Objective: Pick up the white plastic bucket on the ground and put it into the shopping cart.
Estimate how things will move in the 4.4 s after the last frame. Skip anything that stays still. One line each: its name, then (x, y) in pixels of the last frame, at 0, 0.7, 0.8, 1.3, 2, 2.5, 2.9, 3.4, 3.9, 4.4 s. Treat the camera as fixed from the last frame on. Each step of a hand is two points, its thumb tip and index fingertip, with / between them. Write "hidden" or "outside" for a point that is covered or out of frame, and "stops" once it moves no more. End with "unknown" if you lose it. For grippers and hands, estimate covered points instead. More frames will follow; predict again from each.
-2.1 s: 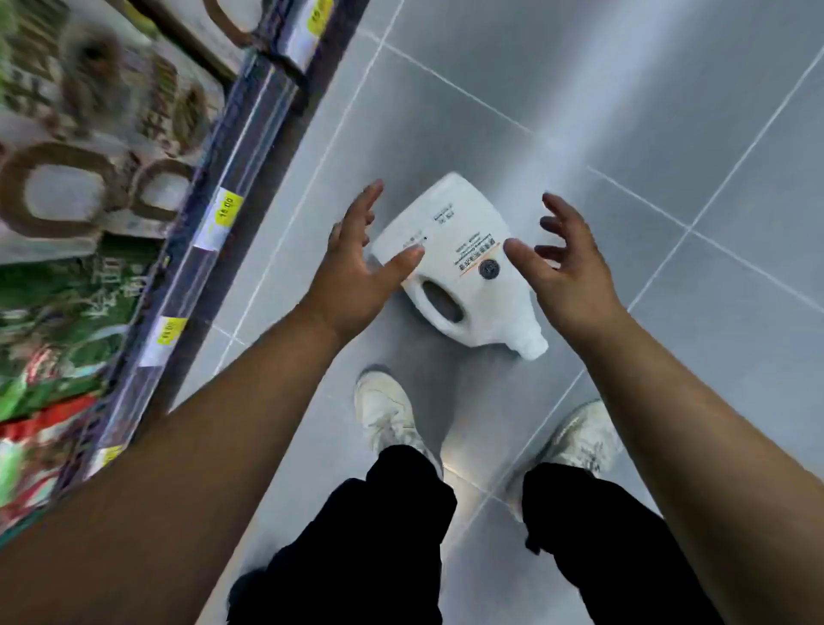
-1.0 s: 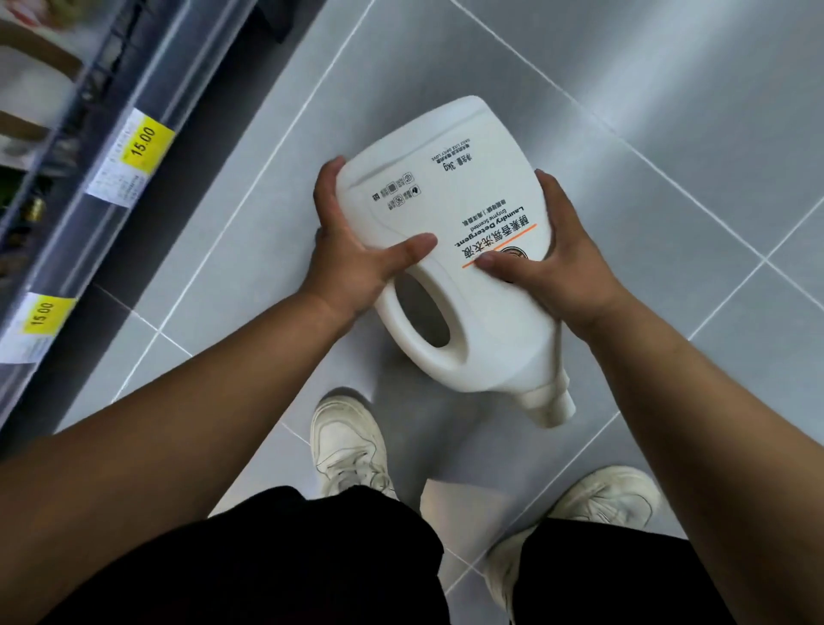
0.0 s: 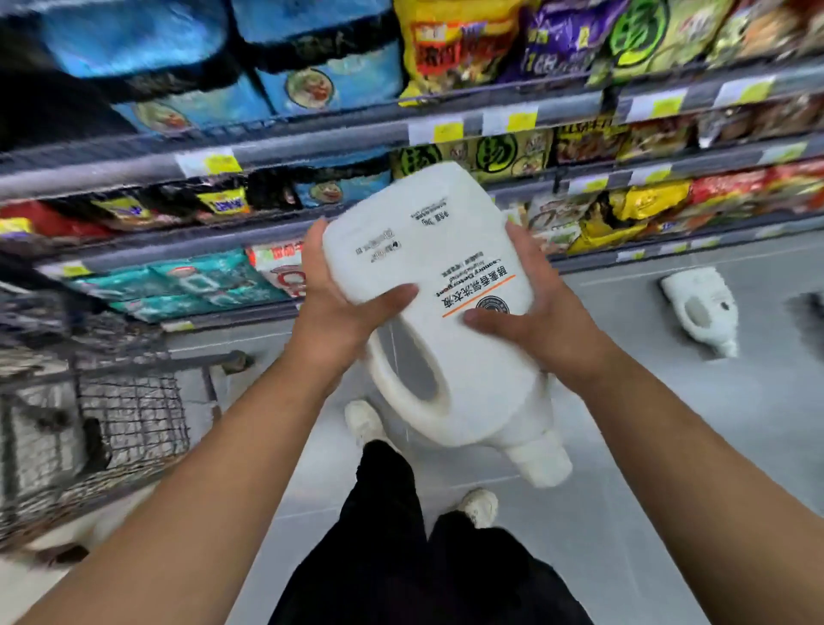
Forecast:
white plastic detergent jug: (444, 309) outside outside outside outside outside outside stops
left hand: (407, 300)/(332, 231) outside outside outside outside outside outside outside outside outside
right hand: (461, 322)/(498, 227) outside outside outside outside outside outside outside outside outside

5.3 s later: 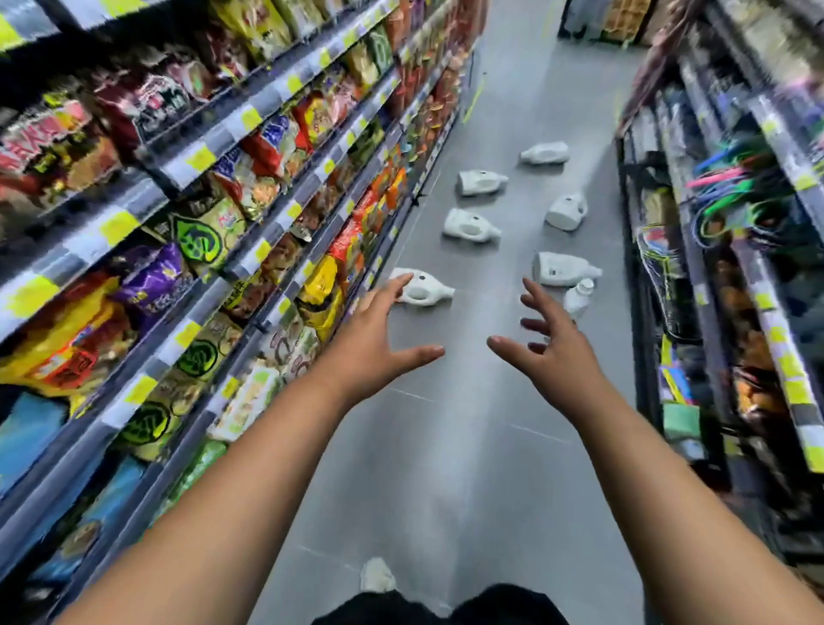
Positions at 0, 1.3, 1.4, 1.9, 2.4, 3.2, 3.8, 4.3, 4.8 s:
white plastic detergent jug: (578, 299) (578, 299) (578, 299) (578, 299) (581, 298) (572, 289) (569, 298) (571, 231) (572, 183)
left hand: (442, 349)/(412, 272) (618, 212)/(617, 189) (614, 219)/(611, 197) (596, 282)/(585, 262) (583, 316)/(571, 293) (565, 296)/(556, 279) (565, 283)/(560, 276) (556, 210)/(548, 210) (552, 152)/(519, 148)
right hand: (489, 338)/(526, 273) (629, 220)/(653, 211) (624, 230)/(645, 222) (603, 276)/(613, 274) (581, 301)/(587, 287) (577, 295)/(584, 280) (576, 288)/(580, 286) (577, 225)/(581, 215) (566, 168)/(557, 148)

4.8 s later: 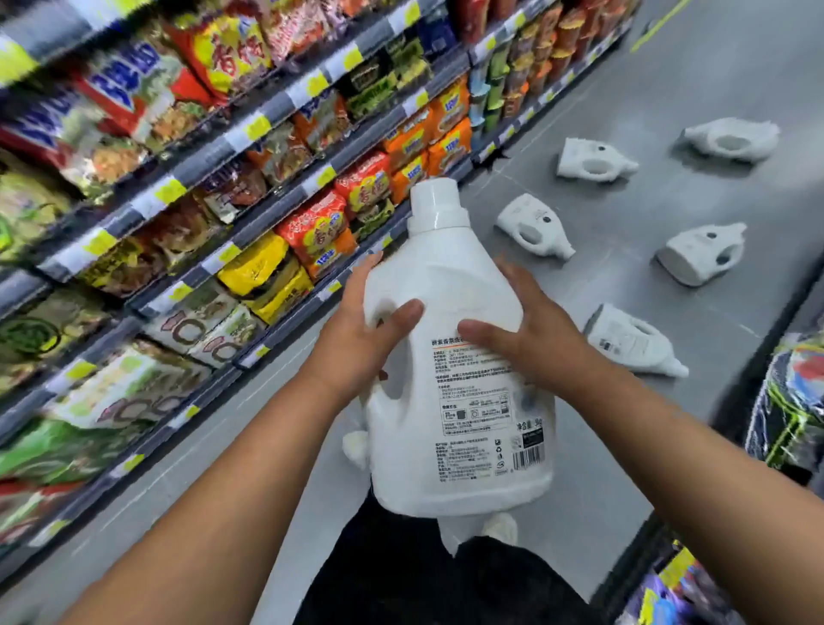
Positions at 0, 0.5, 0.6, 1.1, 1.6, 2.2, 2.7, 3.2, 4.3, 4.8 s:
white plastic detergent jug: (455, 367) (50, 584) outside outside outside outside outside outside outside outside
left hand: (420, 295)/(382, 247) outside outside outside unknown
right hand: (457, 329)/(479, 266) outside outside outside outside outside outside outside outside outside

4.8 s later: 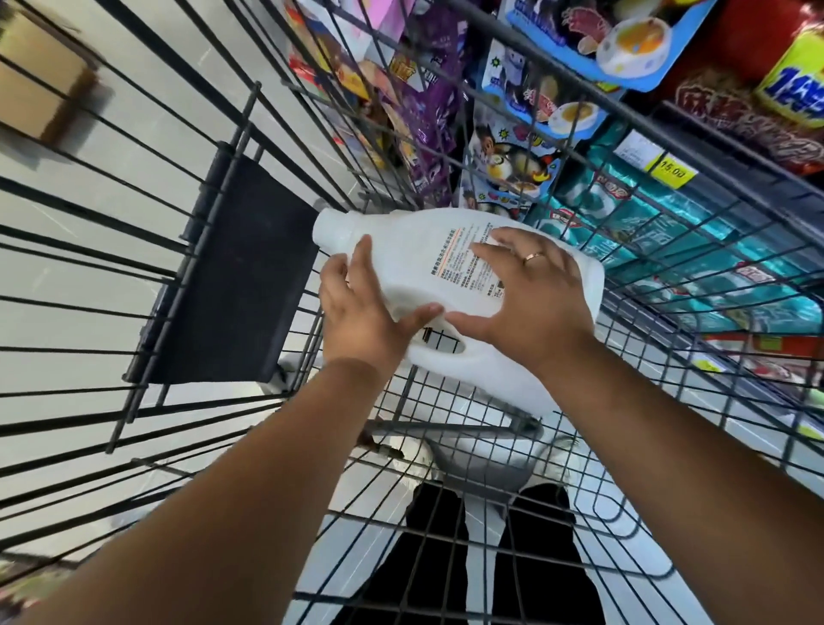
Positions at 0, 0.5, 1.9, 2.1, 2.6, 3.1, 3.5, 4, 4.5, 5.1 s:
white plastic detergent jug: (457, 294) (456, 303) (462, 293) (474, 275) stops
left hand: (438, 303)/(361, 243) (441, 333)/(414, 216) (475, 341)/(447, 208) (531, 386)/(515, 221) unknown
right hand: (449, 311)/(479, 244) (458, 338)/(508, 259) (522, 318)/(587, 242) (612, 360)/(699, 260) unknown

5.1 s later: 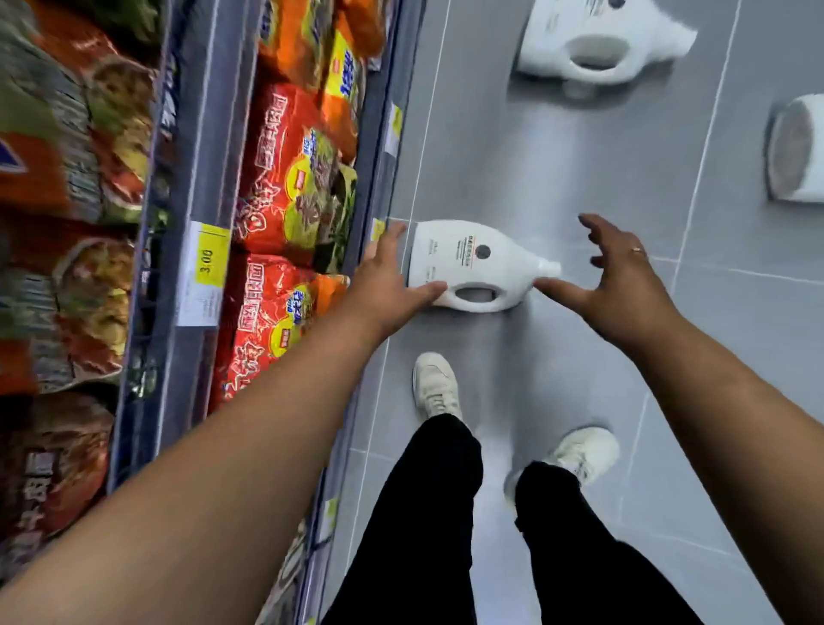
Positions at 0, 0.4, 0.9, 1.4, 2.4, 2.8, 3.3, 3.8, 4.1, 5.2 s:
white plastic detergent jug: (476, 265) (472, 267) (465, 263) (481, 270) outside hidden hidden hidden hidden outside
left hand: (439, 289)/(398, 228) (457, 298)/(427, 247) (460, 290)/(427, 241) (465, 294)/(437, 243) unknown
right hand: (533, 285)/(572, 219) (499, 296)/(519, 240) (486, 291)/(499, 229) (500, 298)/(516, 238) unknown

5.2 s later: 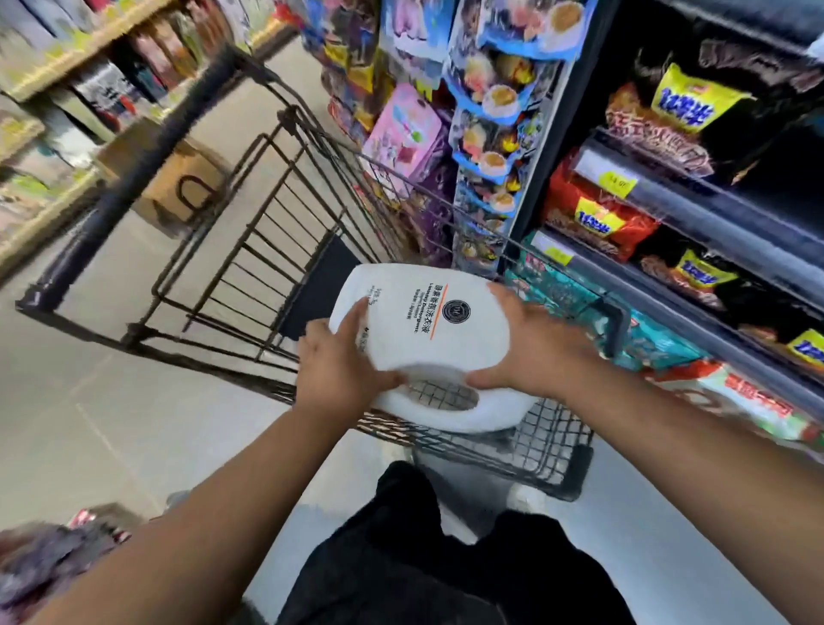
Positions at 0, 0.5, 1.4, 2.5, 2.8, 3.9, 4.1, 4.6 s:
white plastic detergent jug: (435, 343) (405, 256) (403, 252) outside hidden hidden hidden hidden
left hand: (407, 364)/(356, 289) (393, 295)/(364, 242) (402, 280)/(384, 225) outside unknown
right hand: (457, 380)/(490, 278) (429, 302)/(458, 239) (429, 295)/(463, 248) outside unknown

